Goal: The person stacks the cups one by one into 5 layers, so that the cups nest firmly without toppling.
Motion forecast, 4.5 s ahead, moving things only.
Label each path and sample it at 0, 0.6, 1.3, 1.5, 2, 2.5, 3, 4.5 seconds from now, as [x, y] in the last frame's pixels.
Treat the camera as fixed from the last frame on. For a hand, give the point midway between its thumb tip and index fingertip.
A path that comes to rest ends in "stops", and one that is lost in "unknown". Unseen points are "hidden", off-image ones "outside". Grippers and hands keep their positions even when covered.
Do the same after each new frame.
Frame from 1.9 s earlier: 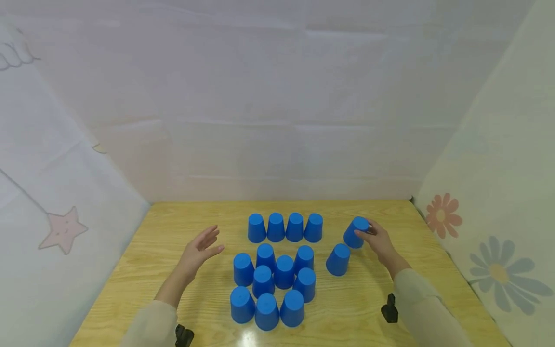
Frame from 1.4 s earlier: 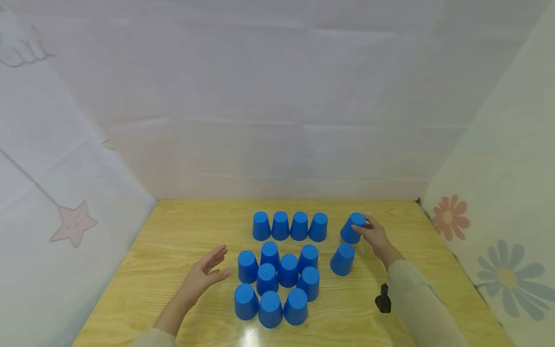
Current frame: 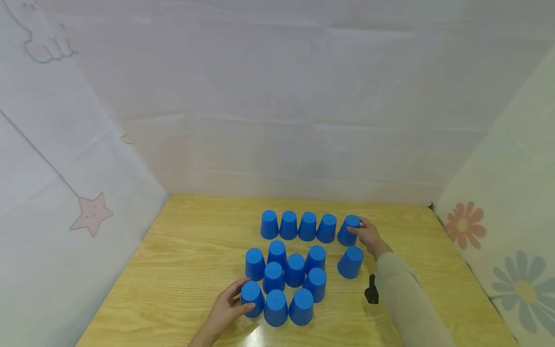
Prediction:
blue plastic cup: [252, 299] [253, 299] [252, 300] [251, 300] [251, 301] [248, 298] [241, 286] [249, 236]
left hand: [245, 289] [247, 289] [245, 291] [245, 291] [245, 292] [241, 288] [235, 276] [241, 226]

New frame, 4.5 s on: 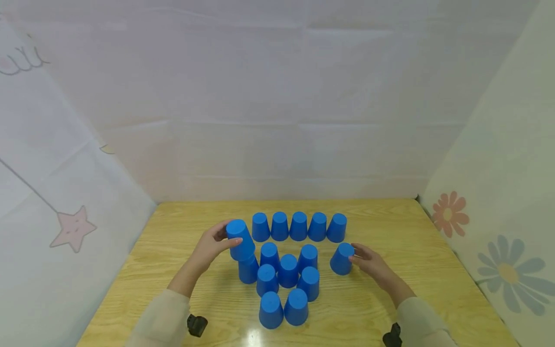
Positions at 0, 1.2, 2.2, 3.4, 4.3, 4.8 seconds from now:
blue plastic cup: [240, 240] [266, 209] [282, 206] [288, 207] stops
blue plastic cup: [342, 258] [342, 258] [343, 260] [349, 259] [348, 242] [345, 230]
left hand: [232, 230] [259, 199] [276, 197] [283, 199] [281, 199] [276, 197]
right hand: [343, 251] [337, 252] [338, 252] [344, 250] [342, 234] [340, 222]

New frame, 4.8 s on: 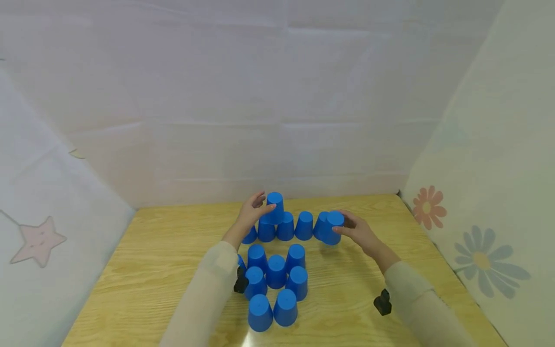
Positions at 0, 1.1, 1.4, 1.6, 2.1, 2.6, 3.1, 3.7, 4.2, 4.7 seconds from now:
blue plastic cup: [332, 228] [320, 216] [316, 214] [313, 213] [307, 209] [303, 208] stops
left hand: [262, 198] [220, 237] [218, 249] [217, 255] [222, 260] [226, 260] [229, 263] stops
right hand: [327, 221] [315, 208] [311, 205] [307, 203] [301, 200] [296, 199] stops

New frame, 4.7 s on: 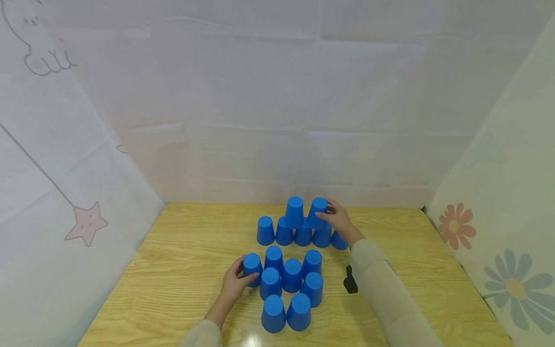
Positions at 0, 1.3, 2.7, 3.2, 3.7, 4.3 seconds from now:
blue plastic cup: [252, 270] [240, 253] [256, 218] [260, 211] [265, 209] [271, 210]
left hand: [246, 263] [234, 247] [250, 210] [254, 205] [258, 202] [265, 204]
right hand: [313, 206] [323, 227] [322, 267] [316, 274] [310, 277] [307, 279]

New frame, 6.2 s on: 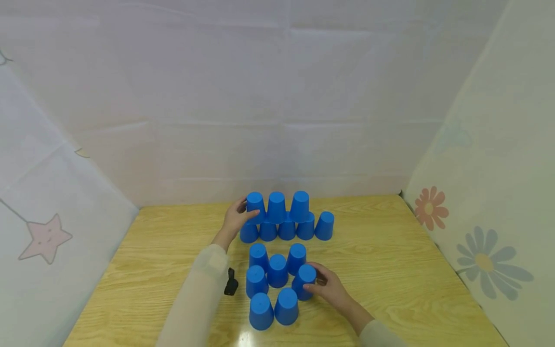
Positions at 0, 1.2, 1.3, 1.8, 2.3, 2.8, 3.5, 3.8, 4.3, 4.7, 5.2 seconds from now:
blue plastic cup: [304, 281] [317, 272] [319, 271] [328, 254] [334, 237] [334, 223] [329, 212] [326, 210] stops
left hand: [245, 203] [228, 221] [228, 225] [228, 245] [228, 260] [229, 277] [239, 293] [242, 297] [248, 301] [252, 304] [255, 304]
right hand: [298, 272] [310, 263] [313, 261] [322, 247] [329, 229] [328, 214] [322, 204] [319, 201] [318, 200] stops

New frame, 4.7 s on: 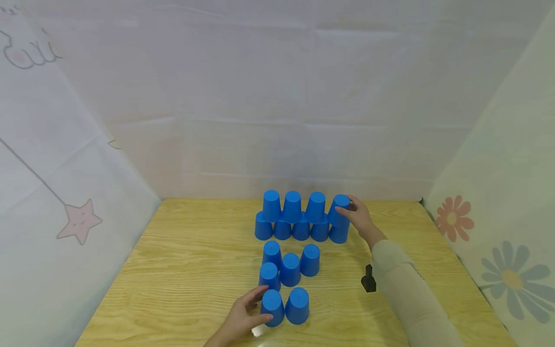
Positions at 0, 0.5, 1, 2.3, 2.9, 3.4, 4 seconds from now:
blue plastic cup: [272, 307] [273, 307] [272, 308] [266, 309] [262, 305] [262, 291] [265, 278]
left hand: [263, 299] [267, 300] [267, 301] [260, 301] [256, 296] [254, 282] [256, 268]

